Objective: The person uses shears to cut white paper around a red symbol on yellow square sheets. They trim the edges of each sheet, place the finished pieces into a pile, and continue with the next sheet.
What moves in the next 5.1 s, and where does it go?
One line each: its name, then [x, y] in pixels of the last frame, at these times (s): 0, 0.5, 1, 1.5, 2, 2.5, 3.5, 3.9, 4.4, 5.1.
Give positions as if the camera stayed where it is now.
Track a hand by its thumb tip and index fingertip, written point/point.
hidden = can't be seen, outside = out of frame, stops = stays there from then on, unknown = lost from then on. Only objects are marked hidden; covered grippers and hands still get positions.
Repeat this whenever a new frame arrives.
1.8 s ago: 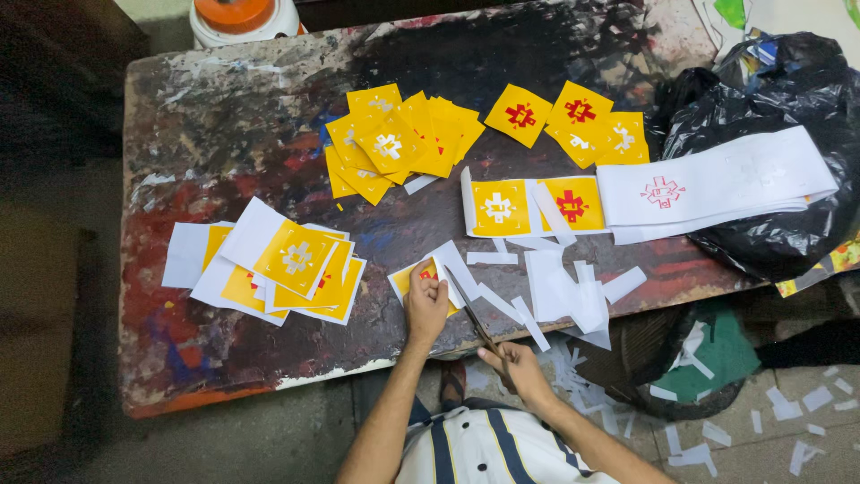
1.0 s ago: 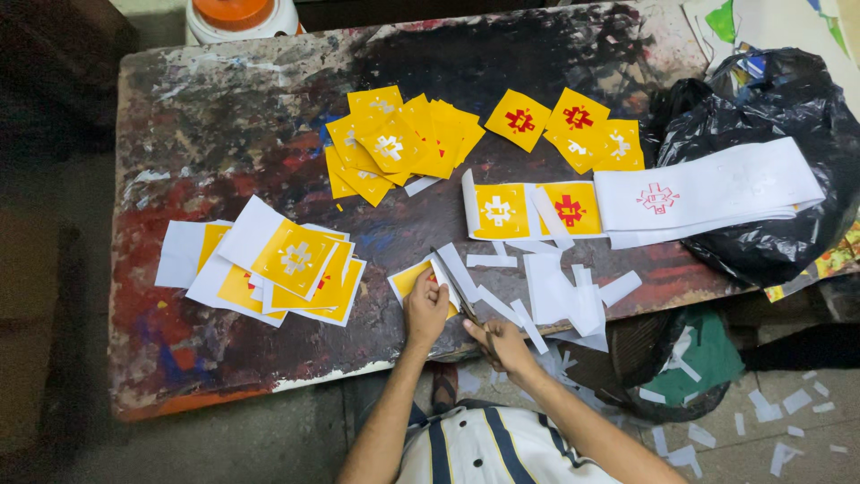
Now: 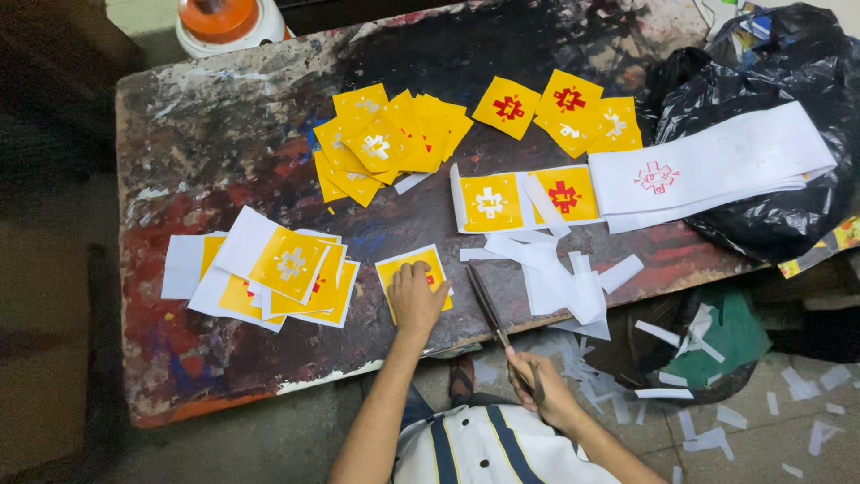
large metal shears: [500, 332] [488, 347] [463, 334] [454, 325] [451, 319] [451, 304] [495, 340] [491, 350] stops
left hand: [448, 283]/[426, 268] [421, 281]/[417, 278] [421, 284]/[417, 285] [421, 285]/[417, 286] [422, 286]/[418, 287] [425, 285]/[420, 287] [426, 286]/[420, 278] [431, 282]/[420, 282] [439, 294]/[419, 282] [425, 282]/[418, 283]
right hand: [512, 349]/[517, 379] [498, 363]/[506, 393] [463, 346]/[478, 367] [454, 338]/[473, 360] [451, 332]/[471, 354] [450, 318]/[464, 338] [508, 358]/[517, 385] stops

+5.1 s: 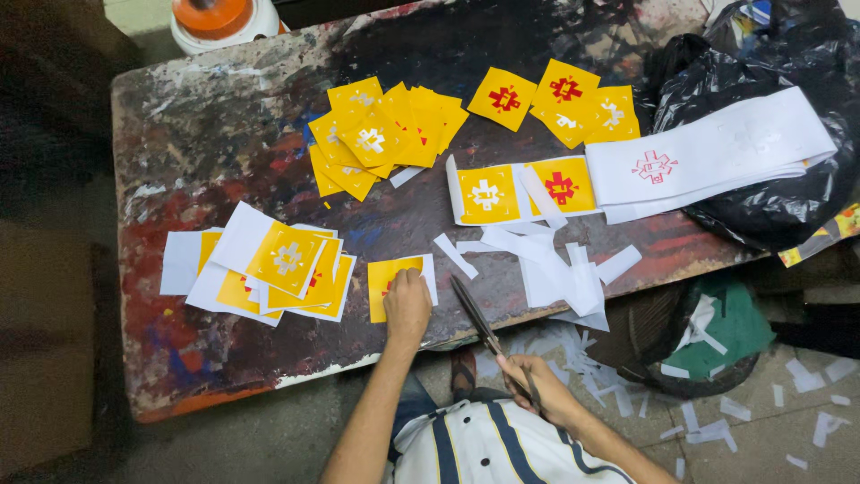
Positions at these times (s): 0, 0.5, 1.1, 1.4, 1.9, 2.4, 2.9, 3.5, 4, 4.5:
large metal shears: [492, 342] [484, 340] [465, 325] [465, 324] [464, 323] [456, 305] [498, 315] [496, 325] [491, 332] [474, 338]
yellow square sheet with red symbol: [402, 288] [412, 275] [411, 278] [411, 279] [413, 281] [410, 282] [416, 275] [421, 269] [403, 273] [401, 279]
left hand: [423, 277]/[416, 279] [426, 266]/[423, 266] [423, 267]/[421, 262] [423, 267]/[422, 261] [425, 269]/[423, 261] [422, 269]/[418, 261] [447, 303]/[420, 280] [437, 295]/[425, 285] [422, 273]/[414, 274] [420, 276]/[415, 284]
right hand: [501, 357]/[513, 384] [492, 365]/[509, 388] [464, 336]/[479, 356] [465, 337]/[482, 358] [465, 337]/[483, 357] [456, 320]/[476, 341] [509, 330]/[514, 359] [505, 340]/[512, 368] [498, 351]/[510, 378] [477, 353]/[499, 372]

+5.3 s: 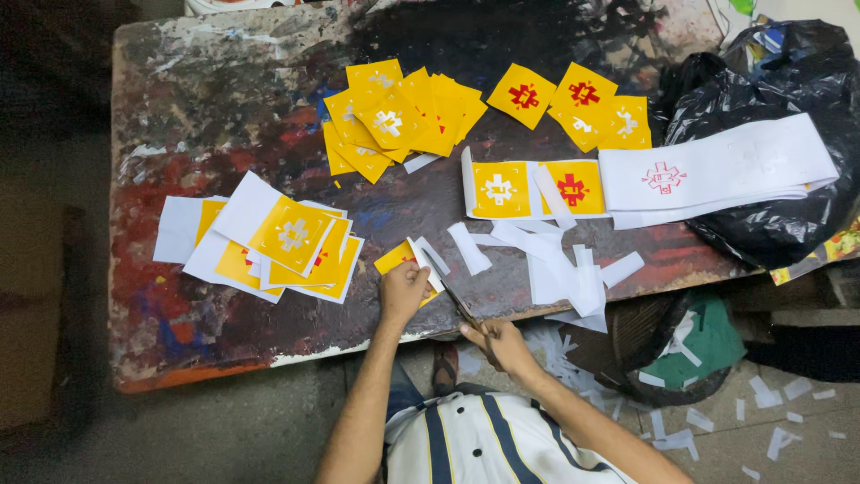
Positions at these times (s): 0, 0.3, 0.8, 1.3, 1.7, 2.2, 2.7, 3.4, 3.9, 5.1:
large metal shears: [465, 313] [463, 311] [457, 304] [542, 320] [539, 329] [454, 312] [556, 323] [527, 330] [520, 350] [475, 333]
yellow square sheet with red symbol: [407, 272] [407, 273] [404, 274] [354, 79] [381, 118] stops
yellow square sheet with white symbol: [289, 234] [289, 234] [289, 234] [289, 234] [289, 234] [288, 237] [358, 252] [415, 282] stops
left hand: [428, 269]/[426, 275] [427, 270]/[426, 277] [424, 270]/[423, 275] [369, 112]/[367, 91] [380, 192]/[368, 172] [304, 247]/[260, 221] [351, 237]/[356, 227] [451, 282]/[437, 271] [439, 287]/[428, 253] [437, 289]/[425, 276]
right hand: [464, 328]/[488, 347] [462, 325]/[485, 344] [456, 318]/[480, 335] [547, 342]/[558, 365] [545, 351]/[559, 375] [458, 325]/[477, 343] [556, 346]/[561, 364] [534, 356]/[542, 374] [530, 375]/[546, 395] [474, 349]/[488, 370]

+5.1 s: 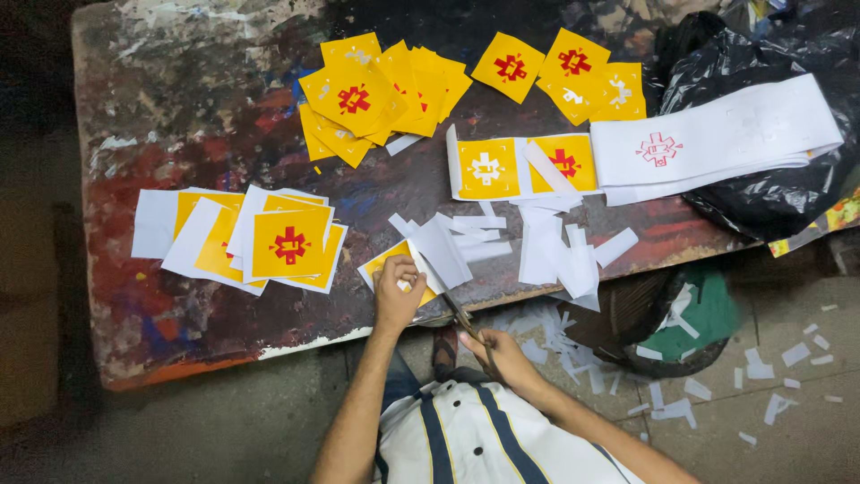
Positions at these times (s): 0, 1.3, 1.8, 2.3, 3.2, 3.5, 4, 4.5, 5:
large metal shears: [464, 320] [451, 301] [516, 290] [512, 304] [512, 315] [504, 323] [503, 325] [500, 344] [479, 315]
yellow square sheet with white symbol: [403, 274] [400, 277] [381, 267] [436, 275] [430, 255] stops
left hand: [424, 277]/[411, 264] [425, 279]/[409, 260] [401, 277]/[404, 260] [444, 313]/[430, 300] [467, 264]/[442, 248] [455, 261]/[439, 249] [446, 253]/[441, 247] stops
right hand: [463, 336]/[478, 356] [448, 311]/[470, 331] [513, 309]/[524, 334] [513, 325]/[524, 348] [516, 339]/[527, 361] [509, 343]/[520, 366] [507, 344]/[519, 369] [508, 364]/[519, 390] [478, 333]/[490, 357]

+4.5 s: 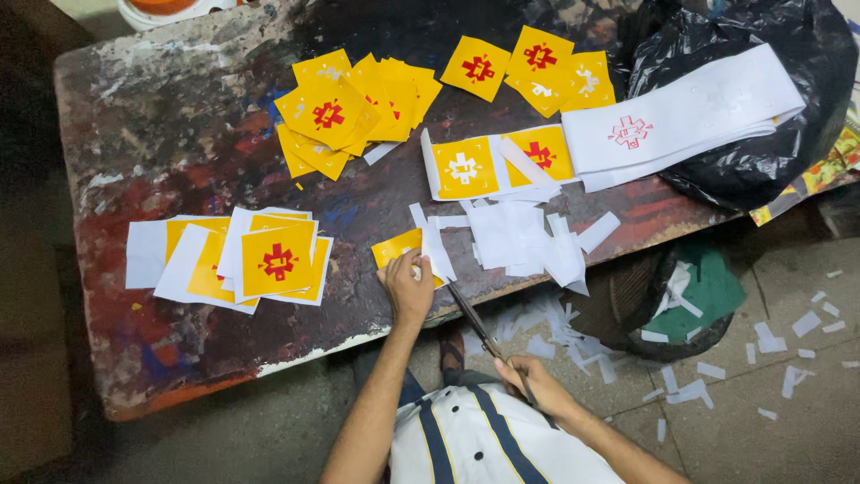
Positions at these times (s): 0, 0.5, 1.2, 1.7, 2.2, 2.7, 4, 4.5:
large metal shears: [488, 343] [465, 317] [461, 312] [451, 296] [463, 290] [479, 300] [462, 322] [457, 323]
yellow square sheet with white symbol: [407, 261] [407, 263] [409, 261] [407, 263] [379, 268] [370, 265] [380, 278] [378, 280]
left hand: [426, 259]/[422, 252] [427, 260]/[421, 250] [429, 260]/[421, 247] [428, 262]/[418, 247] [396, 263]/[385, 248] [409, 284]/[394, 255] [413, 303]/[405, 290] [402, 296]/[399, 297]
right hand: [498, 362]/[511, 387] [465, 334]/[479, 357] [459, 335]/[477, 356] [448, 304]/[467, 329] [470, 309]/[484, 333] [483, 317]/[497, 339] [468, 339]/[488, 359] [466, 342]/[487, 361]

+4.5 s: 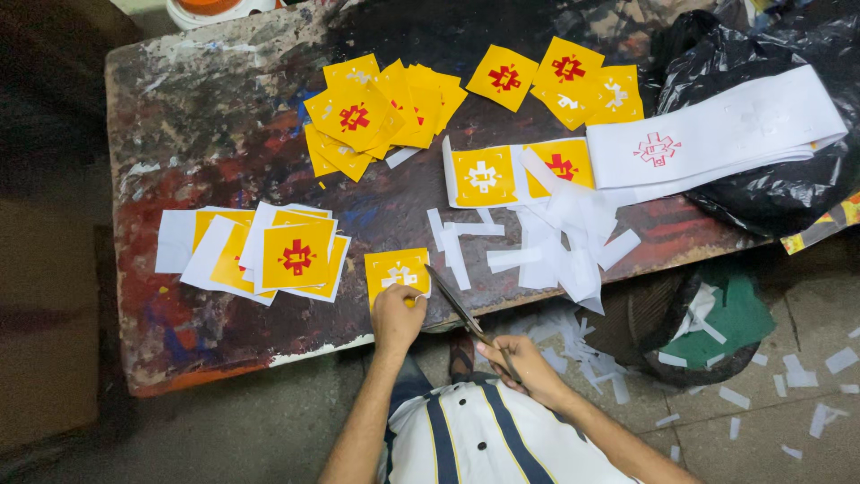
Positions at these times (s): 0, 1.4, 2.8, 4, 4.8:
large metal shears: [473, 327] [470, 339] [480, 344] [469, 323] [475, 323]
left hand: [422, 296]/[418, 297] [418, 294]/[410, 297] [430, 296]/[414, 286] [434, 291]/[415, 283] [412, 265]/[407, 268]
right hand: [481, 345]/[501, 366] [478, 357]/[503, 377] [487, 357]/[511, 381] [468, 334]/[494, 354] [482, 352]/[508, 367]

